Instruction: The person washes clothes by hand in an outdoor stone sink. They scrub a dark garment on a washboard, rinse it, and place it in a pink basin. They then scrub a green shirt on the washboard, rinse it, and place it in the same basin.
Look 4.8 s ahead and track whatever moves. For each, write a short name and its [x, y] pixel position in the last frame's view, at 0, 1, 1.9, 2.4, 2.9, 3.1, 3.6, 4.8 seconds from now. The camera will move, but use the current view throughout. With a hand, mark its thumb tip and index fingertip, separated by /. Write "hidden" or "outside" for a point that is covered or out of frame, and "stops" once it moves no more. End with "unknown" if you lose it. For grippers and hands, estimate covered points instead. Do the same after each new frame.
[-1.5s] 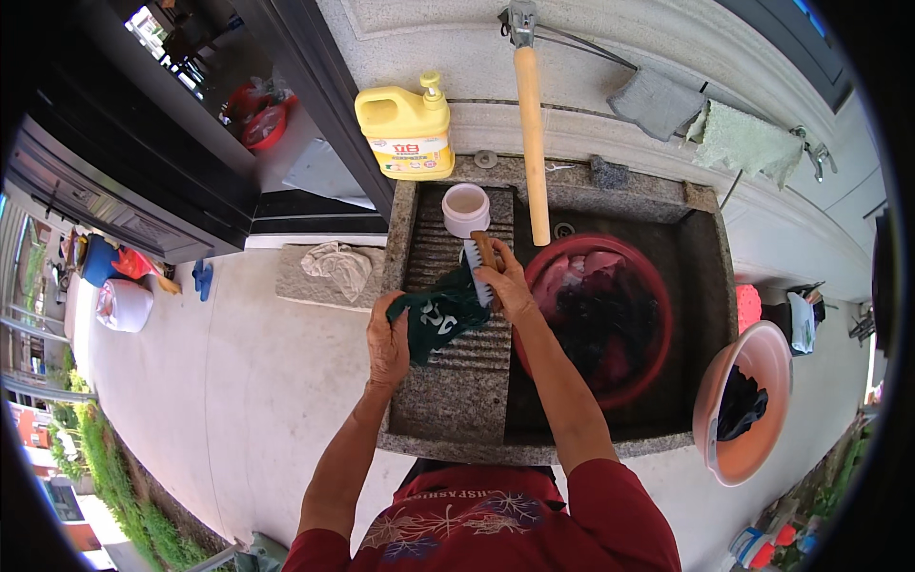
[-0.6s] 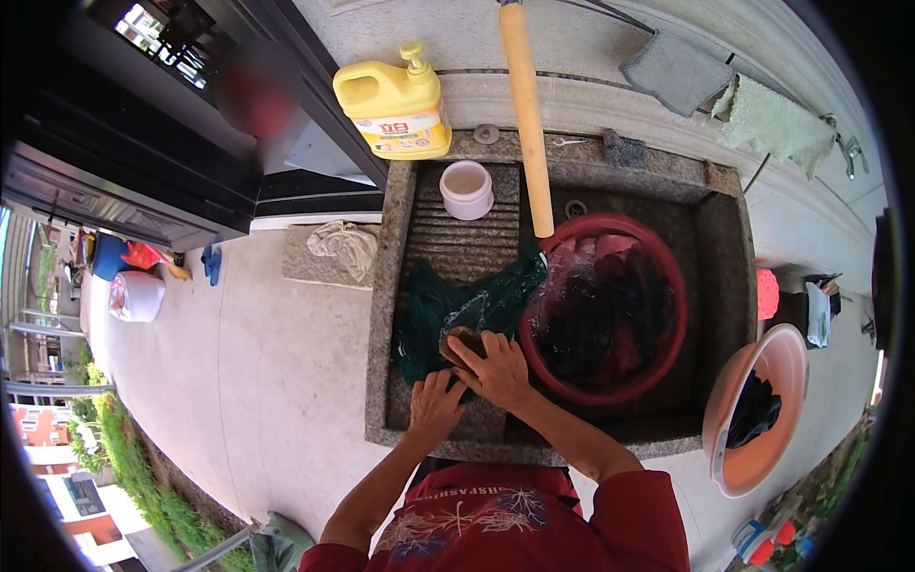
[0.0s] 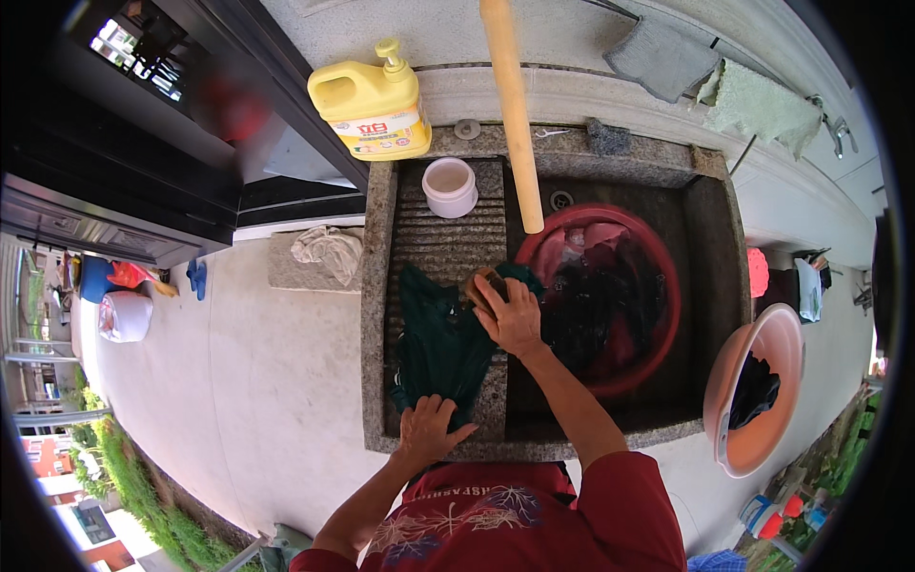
dark green garment with white lettering: [445, 343] [440, 316] [429, 319] [434, 314] [443, 327] [447, 328] [442, 336] [438, 334]
wooden scrub brush: [485, 287] [540, 293] [436, 345] [441, 352] [553, 287] [554, 284] [472, 263] [489, 317]
left hand: [468, 429]/[452, 407] [473, 372]/[463, 341] [475, 416]/[488, 386] [473, 417]/[487, 387] [473, 416]/[487, 382] [478, 416]/[485, 374] [468, 421]/[447, 377] [471, 432]/[451, 396]
right hand: [479, 310]/[480, 279] [535, 306]/[542, 276] [443, 353]/[427, 333] [449, 373]/[431, 356] [539, 293]/[556, 272] [542, 295]/[552, 274] [467, 281]/[461, 257] [485, 332]/[488, 303]

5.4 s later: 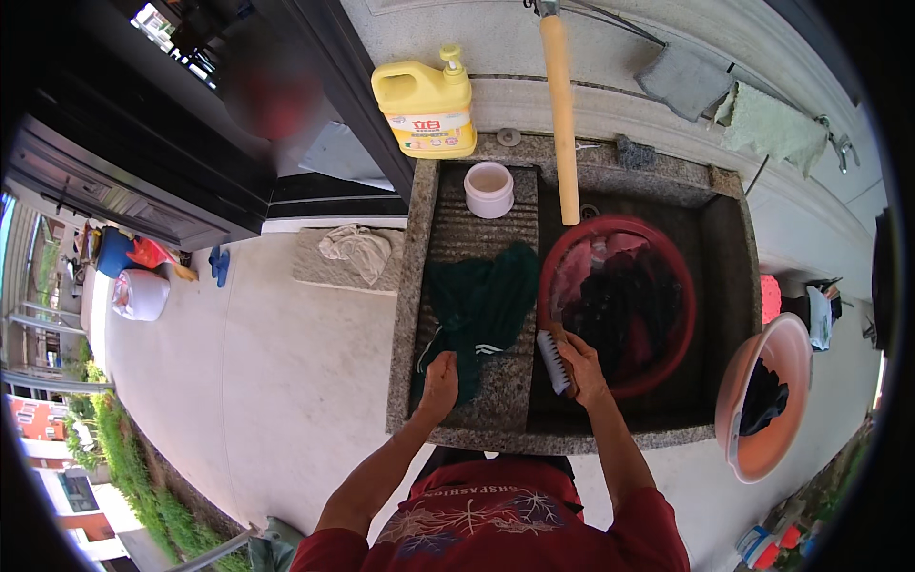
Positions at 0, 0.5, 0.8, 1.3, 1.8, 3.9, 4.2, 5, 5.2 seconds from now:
dark green garment with white lettering: [473, 310] [442, 279] [441, 309] [466, 313] [466, 328] [440, 331] [428, 329] [440, 337] [434, 337]
wooden scrub brush: [556, 359] [512, 304] [536, 258] [582, 320] [508, 245] [596, 330] stops
left hand: [458, 358]/[461, 355] [368, 263]/[419, 232] [365, 320]/[405, 292] [474, 370]/[465, 350] [481, 412]/[477, 399] [402, 366]/[412, 354] [345, 359]/[360, 344] [400, 369]/[399, 358] [380, 367]/[388, 356]
right hand: [559, 342]/[552, 331] [525, 288]/[499, 279] [541, 250]/[529, 239] [572, 317]/[585, 292] [493, 261]/[495, 239] [502, 285]/[506, 274] [556, 244]/[557, 237] [507, 264]/[513, 256] [512, 251]/[515, 242]

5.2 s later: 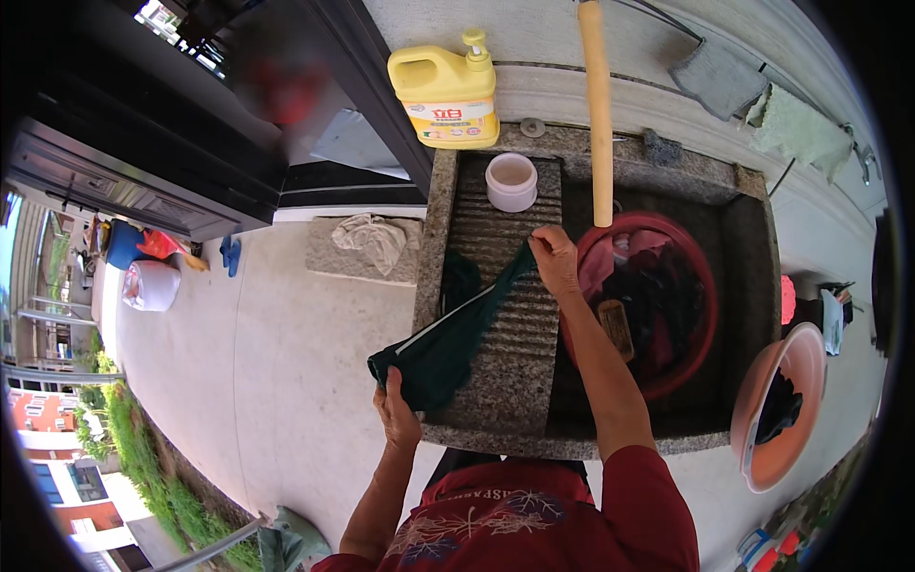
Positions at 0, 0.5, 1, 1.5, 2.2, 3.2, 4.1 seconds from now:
dark green garment with white lettering: [449, 337] [463, 332] [489, 314] [497, 318] stops
wooden scrub brush: [616, 330] [616, 330] [611, 326] [607, 321] [555, 228] [550, 230] [536, 246]
left hand: [392, 370]/[400, 358] [383, 380]/[398, 368] [451, 410]/[450, 388] [493, 419]/[505, 392] [504, 426]/[514, 407] [509, 419]/[515, 397] [502, 417]/[509, 399]
right hand: [529, 246]/[533, 238] [539, 262]/[543, 250] [558, 214]/[557, 205] [594, 328]/[608, 305] [543, 246]/[547, 222] [544, 250]/[553, 224] [528, 271]/[527, 244]

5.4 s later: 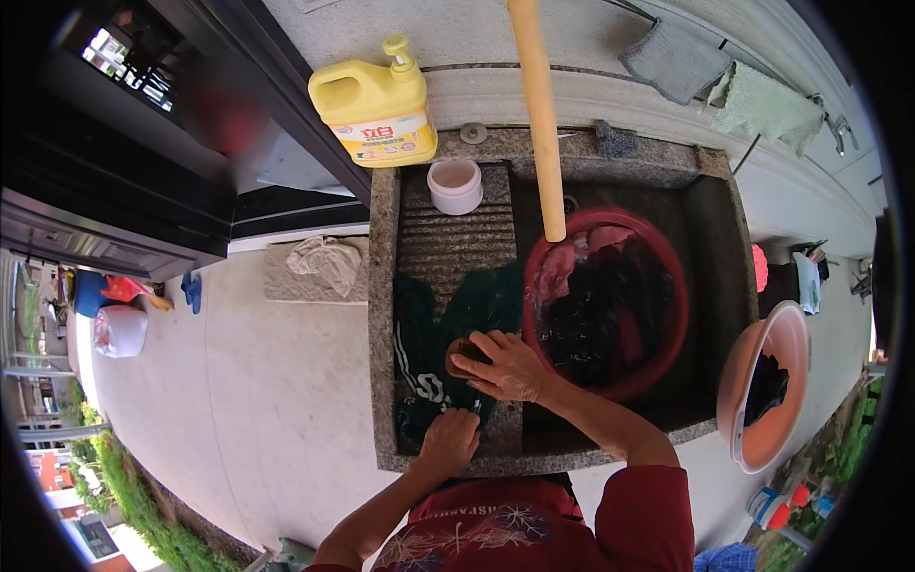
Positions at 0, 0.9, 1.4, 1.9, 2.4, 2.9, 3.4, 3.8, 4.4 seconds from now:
dark green garment with white lettering: [452, 346] [454, 356] [451, 362] [487, 340] [459, 367] [462, 367] [466, 353] [474, 341] [482, 356]
wooden scrub brush: [466, 357] [554, 284] [478, 332] [537, 346] [449, 341] [454, 332] [562, 325] [575, 334] [575, 334]
left hand: [477, 428]/[476, 421] [483, 452]/[472, 417] [467, 448]/[465, 429] [466, 350]/[478, 342] [437, 395]/[438, 389] [451, 424]/[441, 403] [441, 412]/[436, 393] [461, 410]/[454, 381] [439, 406]/[453, 402]
right hand: [478, 366]/[464, 343] [541, 294]/[557, 268] [486, 343]/[481, 314] [553, 321]/[535, 308] [456, 359]/[443, 333] [469, 347]/[458, 319] [545, 345]/[550, 306] [481, 410]/[471, 377] [495, 299]/[504, 281]

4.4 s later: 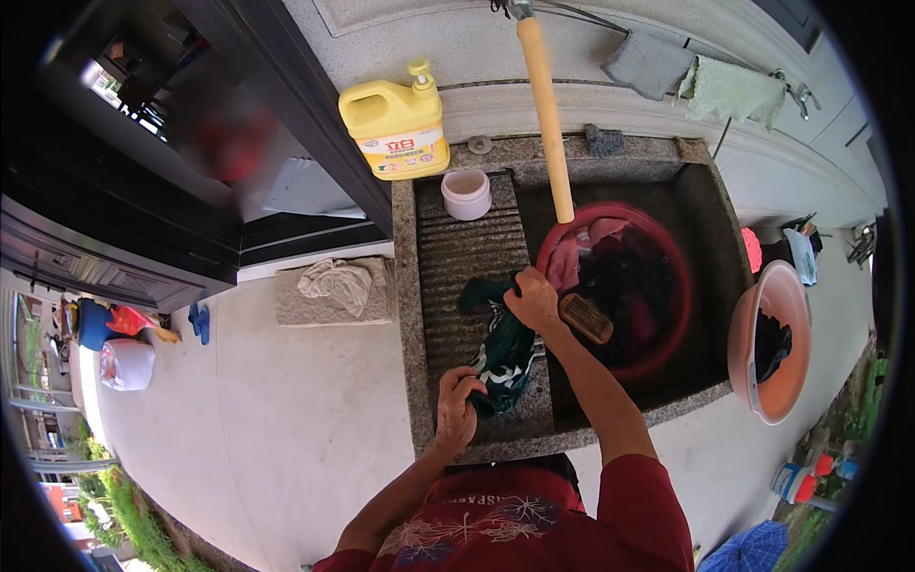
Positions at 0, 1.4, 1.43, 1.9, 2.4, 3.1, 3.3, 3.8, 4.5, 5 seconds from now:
dark green garment with white lettering: [503, 345] [492, 330] [492, 341] [504, 331] [493, 331] [493, 331] [493, 331] [493, 331] [498, 357] [496, 335]
left hand: [468, 396]/[482, 389] [502, 367]/[469, 324] [500, 367]/[467, 324] [501, 333]/[492, 320] [547, 285]/[546, 273] [589, 277]/[584, 275] [575, 267]/[574, 271] [548, 274]/[545, 257] [506, 302]/[502, 276] [485, 315]/[468, 304]
right hand: [508, 295]/[514, 278] [477, 284]/[491, 283] [474, 295]/[489, 294] [591, 253]/[583, 255] [587, 275]/[563, 290] [565, 316]/[542, 296] [553, 317]/[532, 300] [591, 266]/[592, 261] [503, 295]/[509, 284] [482, 288]/[495, 291]

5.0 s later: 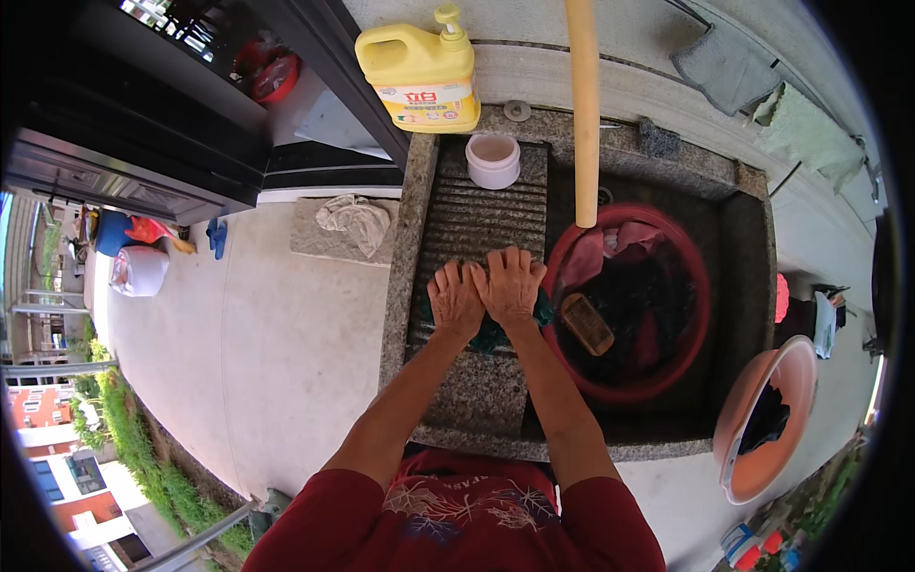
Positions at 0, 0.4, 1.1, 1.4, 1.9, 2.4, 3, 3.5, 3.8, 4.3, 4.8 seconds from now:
dark green garment with white lettering: [486, 319] [485, 326] [489, 293] [486, 315] [485, 346] [479, 333] [489, 327] [489, 338] [481, 315] [489, 297] [494, 299]
wooden scrub brush: [586, 323] [586, 323] [586, 323] [586, 323] [586, 323] [586, 323] [586, 323] [586, 323] [586, 323] [581, 326] [601, 338]
left hand: [480, 294]/[465, 279] [486, 330]/[480, 323] [481, 265]/[471, 245] [489, 322]/[482, 312] [489, 313]/[481, 316] [489, 334]/[478, 321] [485, 302]/[482, 287] [486, 303]/[480, 292] [478, 315]/[472, 306] [472, 275]/[461, 267] [482, 293]/[469, 273]
right hand: [480, 268]/[494, 273] [482, 325]/[492, 333] [495, 243]/[507, 247] [485, 308]/[496, 316] [486, 307]/[495, 311] [478, 321]/[492, 325] [492, 281]/[501, 287] [487, 293]/[499, 299] [481, 307]/[490, 310] [548, 309]/[557, 287] [583, 332]/[601, 302]

